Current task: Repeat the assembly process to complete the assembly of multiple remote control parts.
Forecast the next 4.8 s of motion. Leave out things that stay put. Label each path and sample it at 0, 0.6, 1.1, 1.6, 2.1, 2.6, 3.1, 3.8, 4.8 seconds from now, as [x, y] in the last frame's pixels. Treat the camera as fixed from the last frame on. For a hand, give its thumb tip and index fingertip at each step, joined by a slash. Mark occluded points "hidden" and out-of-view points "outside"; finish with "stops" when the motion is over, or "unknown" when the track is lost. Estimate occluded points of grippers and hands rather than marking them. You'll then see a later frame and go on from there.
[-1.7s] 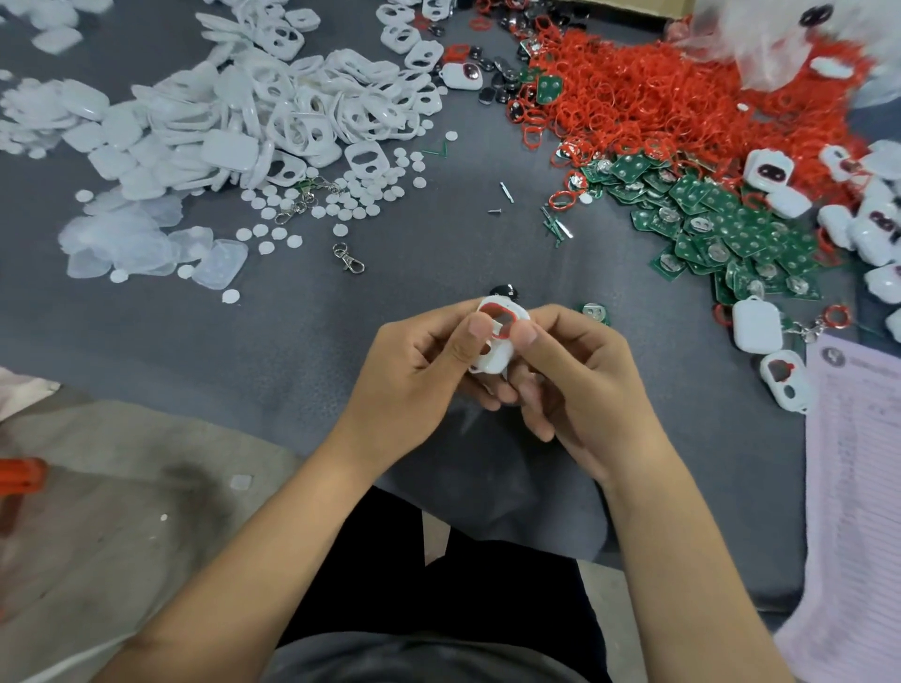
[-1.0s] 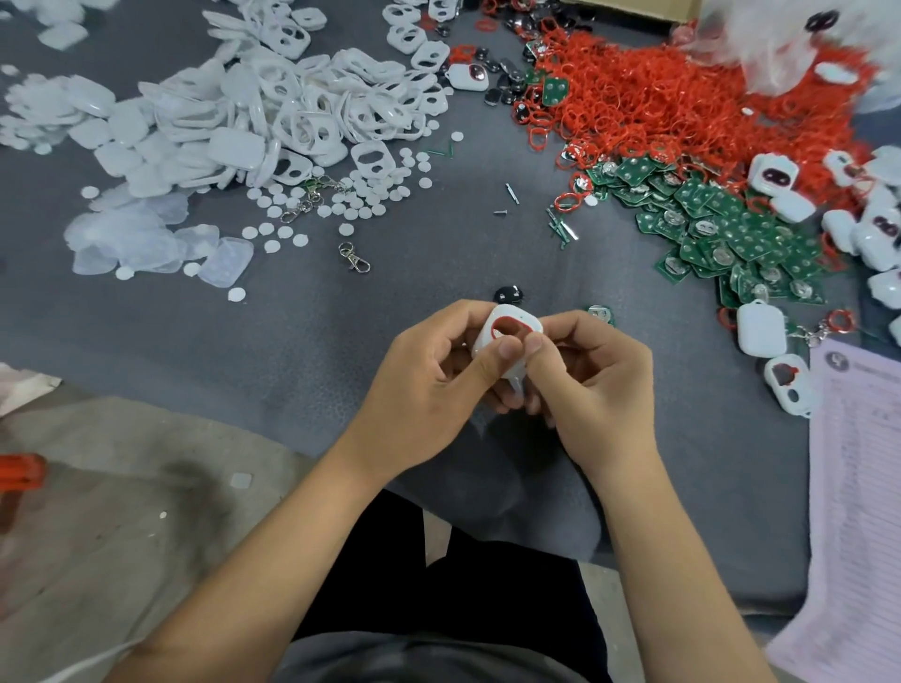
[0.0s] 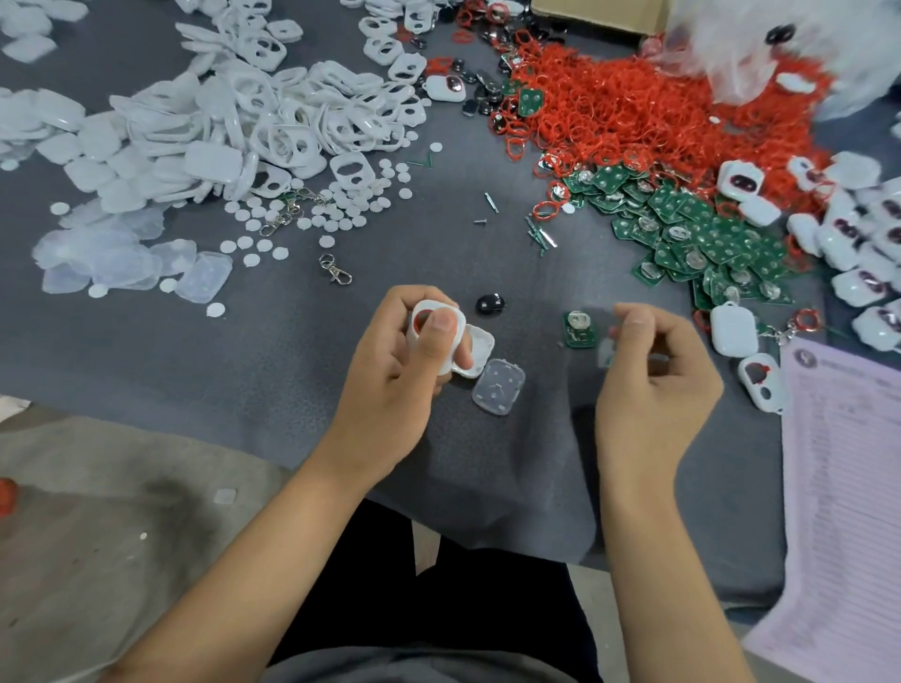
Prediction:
white front shell with red ring: [436, 334] [451, 316] [439, 300] [341, 311] [384, 301] [411, 291] [412, 291] [423, 296] [456, 318]
black oval lens: [490, 304] [490, 304] [490, 304] [490, 304] [490, 304] [490, 304] [499, 282] [488, 284] [472, 297]
green circuit board with coin cell: [579, 330] [562, 346] [570, 347] [575, 356] hidden hidden hidden hidden hidden
left hand: [447, 306]/[457, 320] [420, 301]/[465, 279] [432, 306]/[449, 277] [366, 284]/[352, 273] [354, 280]/[397, 254] [378, 282]/[405, 256] [394, 293]/[401, 255] [415, 303]/[414, 256] [440, 319]/[448, 291]
right hand: [646, 317]/[620, 307] [537, 353]/[569, 328] [558, 344]/[570, 326] [426, 346]/[434, 335] [456, 349]/[468, 348] [507, 309]/[503, 292] [500, 287]/[508, 287] [484, 304]/[498, 273] [478, 306]/[485, 285]

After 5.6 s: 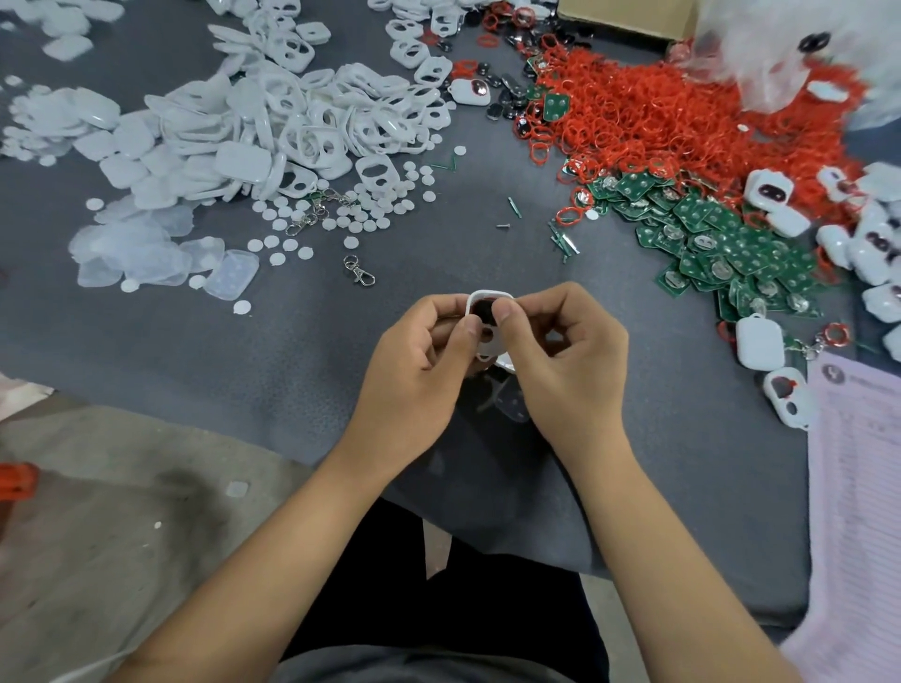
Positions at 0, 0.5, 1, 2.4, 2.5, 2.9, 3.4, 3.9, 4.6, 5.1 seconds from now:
white front shell with red ring: [489, 323] [479, 324] [478, 330] [478, 329] [476, 328] [482, 329] [442, 316] [439, 295] [469, 317] [472, 319]
black oval lens: [484, 310] [472, 310] [475, 318] [482, 324] [479, 323] [478, 315] [433, 306] [424, 298] [455, 320] [457, 320]
small white round button: hidden hidden hidden hidden hidden hidden [481, 364] [494, 340] [514, 302] [522, 298]
left hand: [467, 321]/[479, 309] [463, 324]/[470, 314] [462, 320]/[473, 314] [465, 318]/[479, 318] [462, 317]/[477, 321] [473, 326]/[483, 297] [441, 305]/[440, 293] [424, 305]/[426, 282] [468, 319]/[468, 309] [472, 321]/[477, 309]
right hand: [503, 299]/[511, 317] [493, 304]/[513, 306] [494, 308]/[485, 303] [497, 319]/[488, 313] [488, 324]/[482, 313] [509, 303]/[496, 293] [490, 362]/[479, 345] [474, 371]/[475, 362] [523, 305]/[516, 306] [535, 299]/[525, 297]

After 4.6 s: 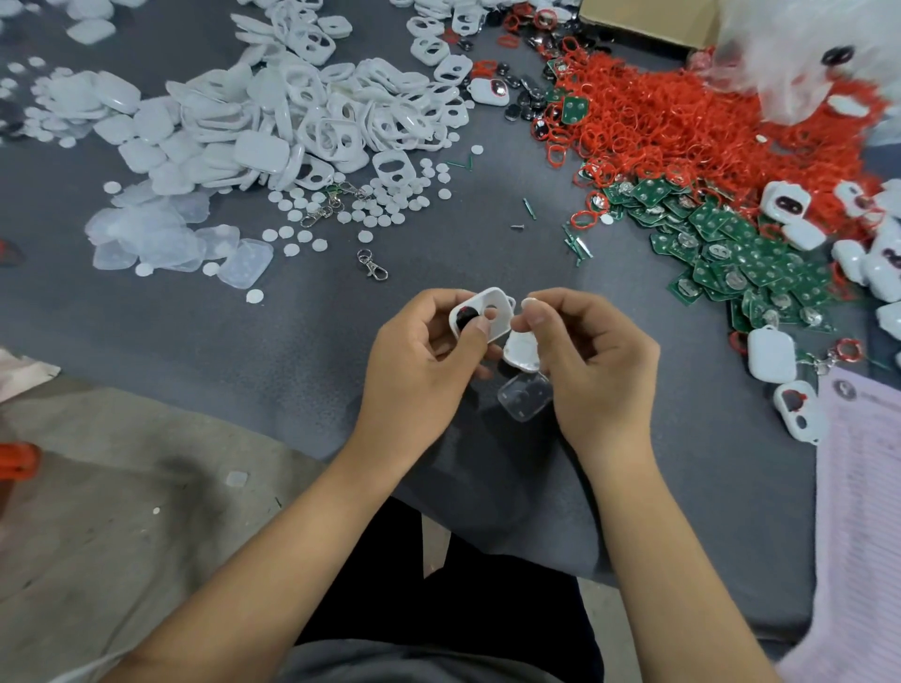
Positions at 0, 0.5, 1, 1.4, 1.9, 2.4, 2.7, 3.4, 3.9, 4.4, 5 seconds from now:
small white round button: [528, 303] [537, 299] [555, 290] [545, 305] [513, 307] [496, 312] [494, 312] [494, 313] hidden hidden hidden
left hand: [481, 317]/[481, 308] [484, 320]/[489, 308] [480, 322]/[490, 308] [481, 322]/[490, 307] [478, 319]/[488, 297] [479, 325]/[485, 297] [480, 322]/[485, 296] [479, 325]/[488, 301] [480, 324]/[497, 303] [491, 326]/[500, 309] [490, 325]/[499, 320]
right hand: [537, 307]/[530, 307] [549, 300]/[540, 298] [553, 299]/[550, 275] [536, 312]/[543, 300] [519, 316]/[518, 305] [505, 314]/[506, 315] [507, 312]/[506, 315] [502, 317]/[508, 330] [508, 319]/[507, 304] [512, 323]/[511, 308] [512, 319]/[510, 312]

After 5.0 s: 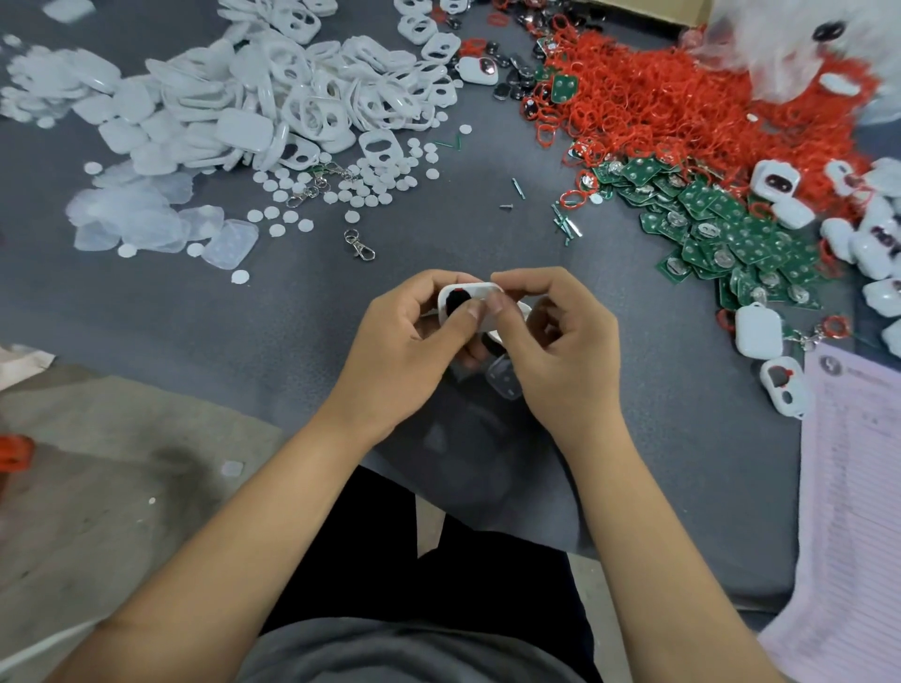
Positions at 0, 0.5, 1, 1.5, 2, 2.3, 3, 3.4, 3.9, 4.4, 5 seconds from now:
white front shell with red ring: [470, 304] [467, 306] [466, 301] [468, 304] [473, 313] [473, 323] [502, 328] [502, 335] [510, 338] [504, 335] [504, 332]
black oval lens: [458, 301] [455, 304] [452, 299] [454, 302] [457, 307] [460, 318] [487, 326] [487, 332] [496, 331] [488, 331] [488, 331]
small white round button: hidden hidden hidden hidden [481, 314] [488, 324] hidden hidden [519, 340] [515, 334] [517, 333]
left hand: [477, 302]/[486, 297] [472, 307]/[481, 302] [471, 301]/[480, 297] [477, 303]/[480, 305] [471, 308]/[492, 310] [484, 321]/[495, 322] [519, 316]/[520, 321] [507, 324]/[512, 330] [502, 331]/[527, 334] [500, 328]/[524, 320] [505, 332]/[524, 317]
right hand: [499, 296]/[496, 289] [497, 302]/[494, 295] [496, 299]/[491, 292] [495, 299]/[492, 295] [627, 305]/[609, 307] [643, 325]/[629, 325] [539, 344]/[544, 329] [538, 341]/[532, 341] [539, 345]/[535, 342] [631, 318]/[607, 356] [587, 332]/[582, 327]

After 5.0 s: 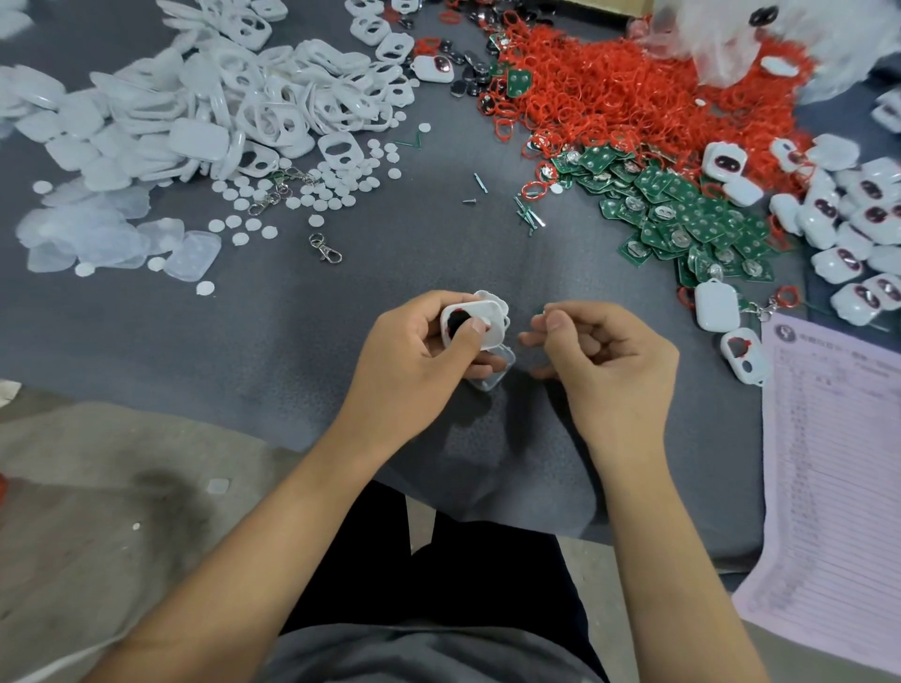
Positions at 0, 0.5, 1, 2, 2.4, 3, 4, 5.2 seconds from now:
small white round button: [486, 324] [481, 304] [484, 311] stops
left hand: [474, 324]/[491, 308] [470, 302]/[481, 312] [454, 312]/[476, 299] [461, 308]/[479, 312] stops
right hand: [553, 318]/[547, 313] [542, 316]/[539, 301] [499, 311]/[499, 312] [497, 316]/[504, 335] stops

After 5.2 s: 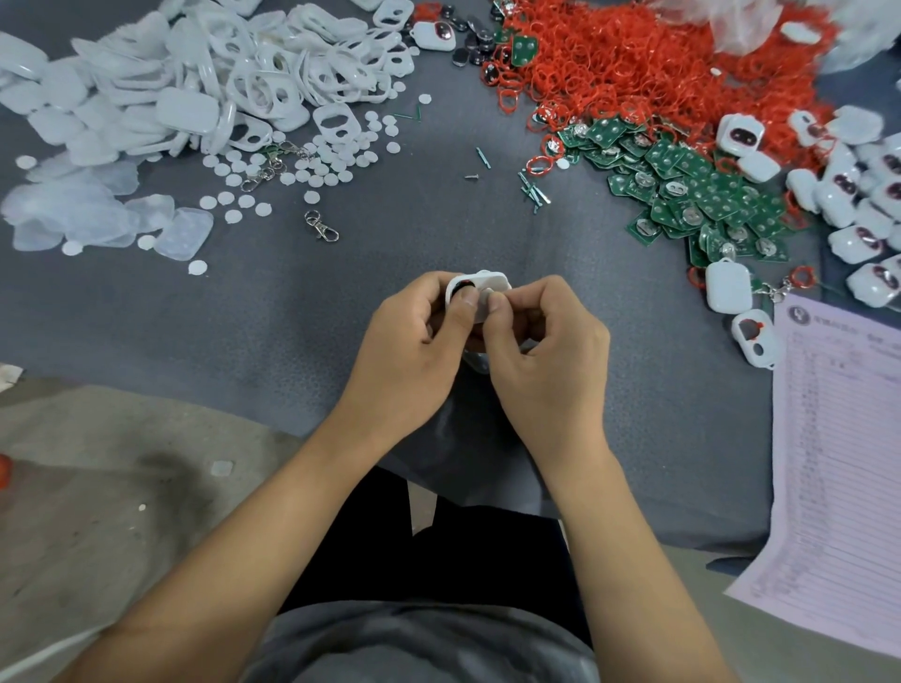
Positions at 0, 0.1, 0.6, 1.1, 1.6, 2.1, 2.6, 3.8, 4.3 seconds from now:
white front shell with red ring: [477, 294] [478, 296] [476, 297] [473, 299] [477, 300] [476, 300] [477, 308] [452, 286] [447, 282]
black oval lens: [463, 290] [464, 291] [459, 294] [458, 296] [464, 296] [462, 295] [462, 300] [438, 287] [433, 283]
small white round button: [490, 294] [489, 296] hidden hidden hidden hidden [489, 310] [464, 286] [459, 281]
green circuit board with coin cell: hidden hidden hidden hidden hidden hidden [558, 299] [577, 317] [531, 339]
left hand: [466, 292]/[480, 295] [470, 293]/[481, 295] [477, 293]/[486, 293] [475, 296]/[479, 296] [480, 300]/[487, 294] [477, 304]/[490, 294] [475, 305]/[491, 304] [418, 267]/[470, 268] [412, 257]/[461, 261]
right hand: [500, 295]/[505, 317] [497, 299]/[505, 319] [497, 296]/[498, 277] [499, 295]/[488, 294] [501, 302]/[499, 284] [504, 298]/[494, 286] [588, 295]/[571, 278] [557, 306]/[565, 286] [480, 335]/[510, 327]

